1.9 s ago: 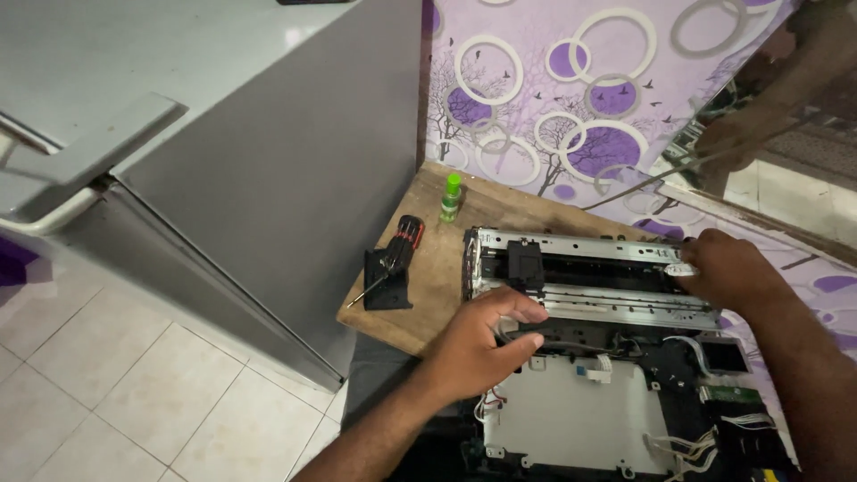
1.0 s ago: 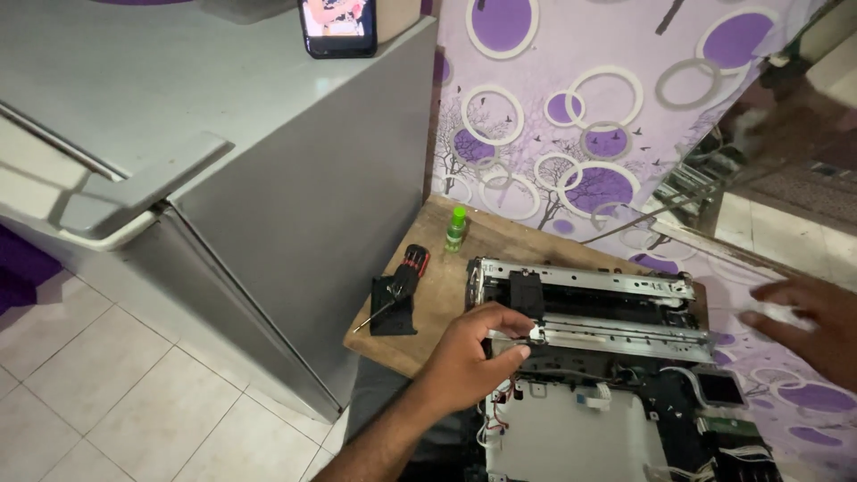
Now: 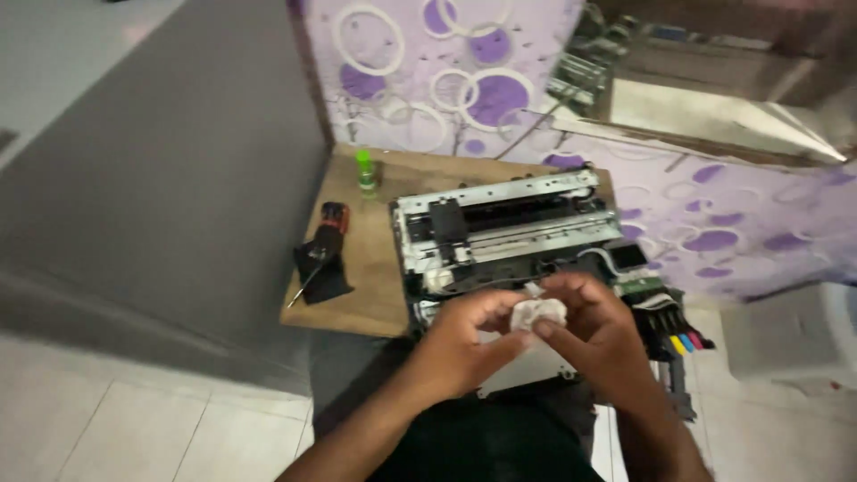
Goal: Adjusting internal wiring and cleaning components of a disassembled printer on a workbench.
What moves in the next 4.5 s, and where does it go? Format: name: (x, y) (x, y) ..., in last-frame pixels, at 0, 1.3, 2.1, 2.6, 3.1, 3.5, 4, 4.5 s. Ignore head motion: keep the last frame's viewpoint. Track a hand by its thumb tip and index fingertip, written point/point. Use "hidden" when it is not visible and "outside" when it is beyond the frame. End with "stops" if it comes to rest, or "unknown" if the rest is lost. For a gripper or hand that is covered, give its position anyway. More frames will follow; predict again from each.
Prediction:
left hand: (531, 335)/(539, 307) (528, 327)/(526, 301) (535, 337)/(538, 314) (540, 339)/(545, 316) (517, 323)/(520, 279) (517, 319)/(518, 284) (532, 329)/(523, 276) (530, 327)/(523, 310)
right hand: (539, 326)/(543, 291) (558, 315)/(553, 320) (548, 324)/(547, 321) (541, 336)/(548, 300) (539, 333)/(533, 323) (537, 334)/(530, 320) (549, 325)/(547, 309) (558, 331)/(550, 308)

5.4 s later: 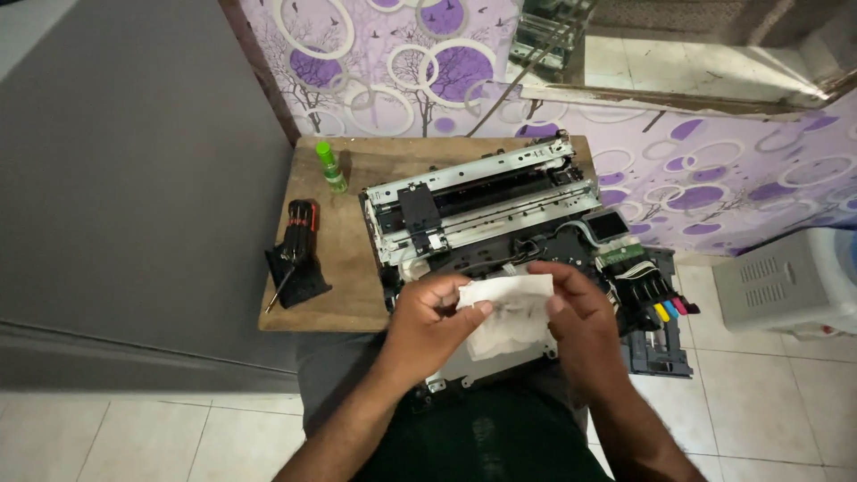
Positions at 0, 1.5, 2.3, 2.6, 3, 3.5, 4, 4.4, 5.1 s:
white tissue: (506, 313) (522, 317) (684, 268) (722, 203) (663, 175) (604, 159) (491, 159) (451, 177) (471, 175)
left hand: (494, 307)/(485, 305) (498, 317)/(500, 314) (403, 271)/(410, 256) (377, 255)/(387, 245) (361, 259)/(372, 256) (352, 260)/(361, 252) (353, 259)/(365, 251) stops
right hand: (541, 302)/(531, 278) (531, 312)/(523, 303) (661, 267)/(689, 249) (702, 210)/(730, 183) (645, 181)/(661, 161) (601, 165)/(593, 157) (482, 166)/(482, 164) (443, 181)/(441, 172) (464, 172)/(466, 173)

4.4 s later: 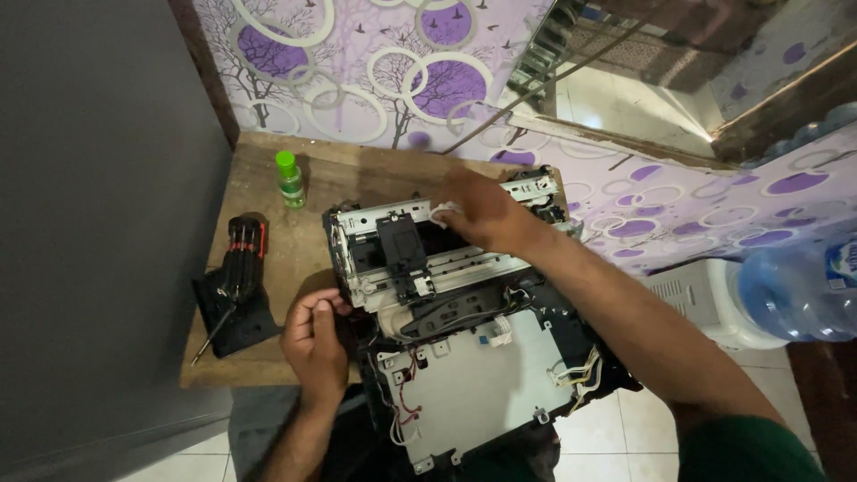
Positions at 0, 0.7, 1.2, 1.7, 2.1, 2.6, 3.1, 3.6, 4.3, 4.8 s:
white tissue: (443, 212) (462, 210) (499, 202) (506, 201) (428, 204) (428, 197) hidden hidden hidden (368, 204)
right hand: (434, 217)/(430, 204) (456, 206)/(456, 206) (496, 203)/(489, 202) (503, 201)/(497, 196) (421, 205)/(424, 187) (433, 202)/(430, 192) (418, 203)/(420, 192) (422, 205)/(422, 193) (442, 199)/(439, 188) (378, 206)/(364, 194)

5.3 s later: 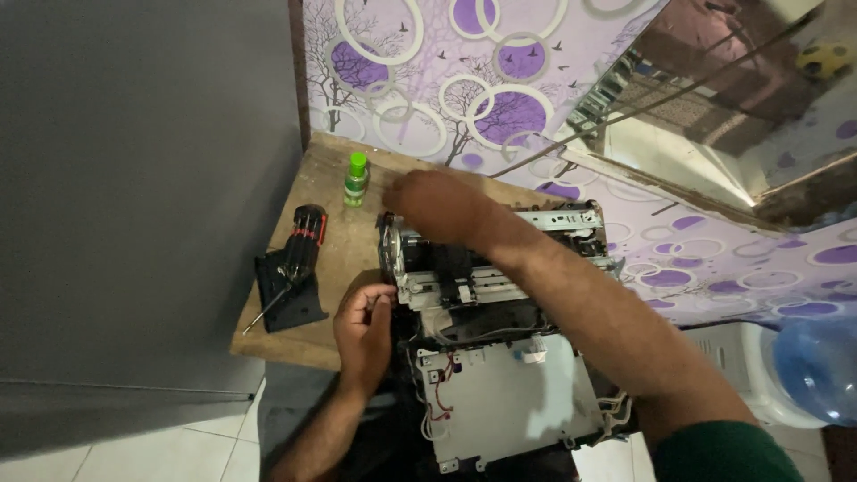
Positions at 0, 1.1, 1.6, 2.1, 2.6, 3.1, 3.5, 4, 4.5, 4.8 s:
white tissue: hidden (478, 197) (634, 272) (749, 404) (661, 453) (634, 465) (686, 448) (621, 338) (598, 331) (599, 323)
disassembled printer: (510, 331) (510, 331) (510, 331) (510, 331) (510, 324) (507, 311) (494, 308) stops
left hand: (382, 297)/(394, 289) (383, 297)/(393, 290) (384, 294)/(394, 288) (378, 295)/(369, 270) (384, 295)/(379, 265) (370, 254)/(388, 226) (340, 361)/(345, 317) (287, 474)/(282, 406) (283, 471)/(283, 425) (259, 471)/(268, 444)
right hand: (401, 221)/(399, 213) (468, 212)/(470, 197) (652, 247)/(639, 248) (757, 373)/(757, 371) (645, 434)/(643, 414) (620, 443)/(621, 452) (671, 446)/(659, 417) (610, 347)/(598, 327) (587, 336)/(578, 329) (583, 327)/(575, 323)

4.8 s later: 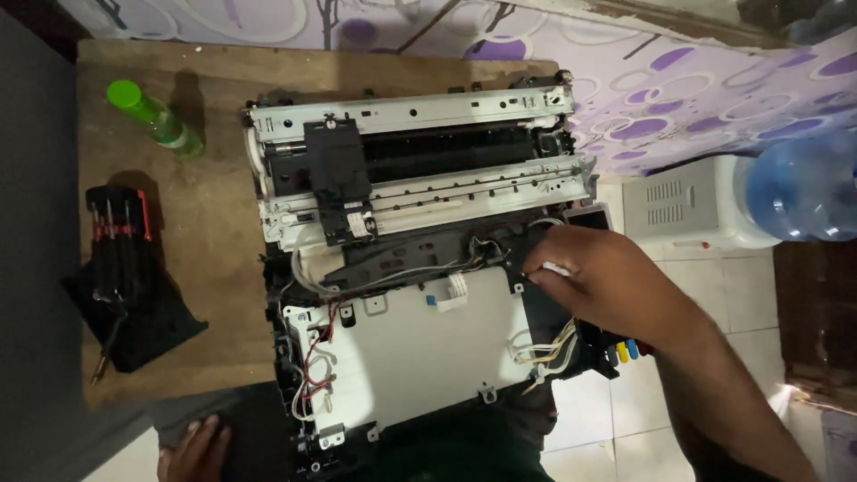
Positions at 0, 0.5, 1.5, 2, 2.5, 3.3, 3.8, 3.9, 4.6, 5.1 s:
white tissue: (556, 269) (552, 254) (540, 249) (534, 247) (535, 245) (527, 249) (532, 244) (530, 243) (538, 242) (531, 248)
left hand: (229, 457)/(231, 429) (236, 474)/(233, 432) (235, 464)/(229, 427) (240, 475)/(228, 429) (234, 472)/(227, 429) (238, 466)/(228, 429) (234, 464)/(230, 429) (233, 464)/(228, 428) (233, 462)/(229, 426) (231, 456)/(229, 424)
right hand: (536, 276)/(526, 273) (517, 253)/(500, 240) (515, 261)/(517, 264) (504, 259)/(500, 248) (511, 254)/(506, 248) (509, 254)/(511, 261) (506, 254)/(506, 254) (507, 252)/(508, 257) (514, 255)/(504, 252) (513, 256)/(513, 265)

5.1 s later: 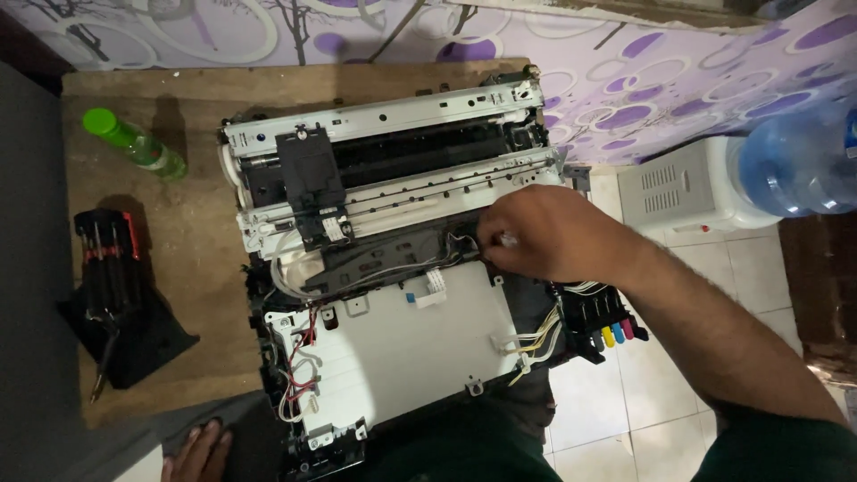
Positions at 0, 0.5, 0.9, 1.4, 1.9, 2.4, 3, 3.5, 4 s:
white tissue: (508, 240) (566, 227) (640, 304) (723, 398) (761, 373) (729, 373) (486, 329) (474, 363) (458, 379)
left hand: (239, 466)/(236, 435) (240, 466)/(237, 433) (237, 453)/(232, 422) (249, 463)/(225, 409) outside/(499, 445) (540, 382)/(523, 373) (564, 441)/(548, 441) outside/(515, 460) (396, 462)/(415, 410)
right hand: (491, 248)/(492, 257) (534, 248)/(523, 244) (644, 306)/(631, 262) (733, 373)/(748, 372) (761, 346)/(773, 320) (728, 348)/(733, 305) (509, 338)/(489, 326) (504, 368)/(471, 366) (465, 385)/(450, 389)

